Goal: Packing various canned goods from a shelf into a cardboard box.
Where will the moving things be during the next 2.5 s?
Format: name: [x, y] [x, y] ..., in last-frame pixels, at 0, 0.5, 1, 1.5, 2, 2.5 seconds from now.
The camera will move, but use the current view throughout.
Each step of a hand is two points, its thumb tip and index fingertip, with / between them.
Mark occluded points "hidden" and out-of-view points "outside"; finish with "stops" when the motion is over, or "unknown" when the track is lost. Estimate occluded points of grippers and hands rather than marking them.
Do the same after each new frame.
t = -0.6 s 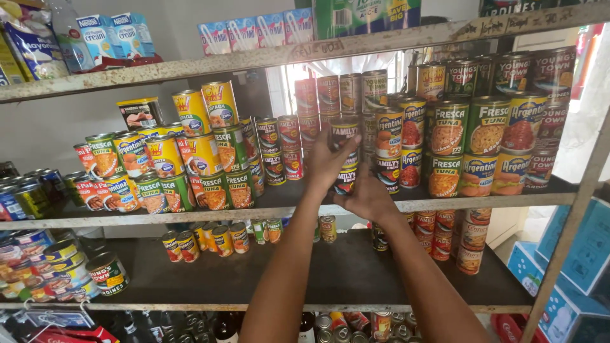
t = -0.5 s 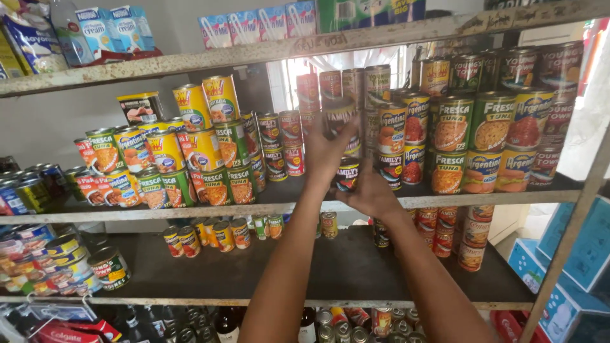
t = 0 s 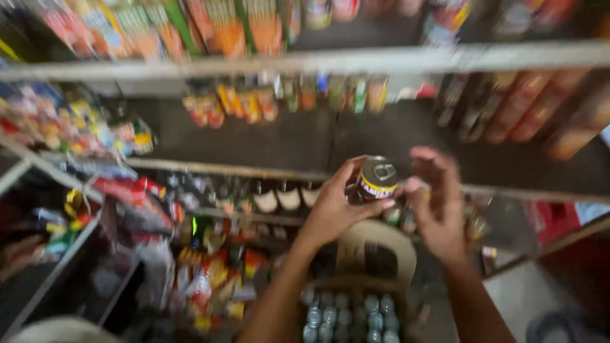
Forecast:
black and yellow Family's sardine can: [376, 181] [337, 307] [322, 293] hidden hidden hidden
left hand: [389, 203]/[377, 162] [342, 321]/[332, 297] [321, 320]/[318, 292] [336, 299]/[330, 283] [372, 203]/[369, 190] [440, 33]/outside
right hand: [413, 182]/[426, 154] [337, 315]/[336, 290] [319, 311]/[329, 282] [330, 303]/[327, 292] [376, 218]/[369, 198] [461, 122]/[470, 63]

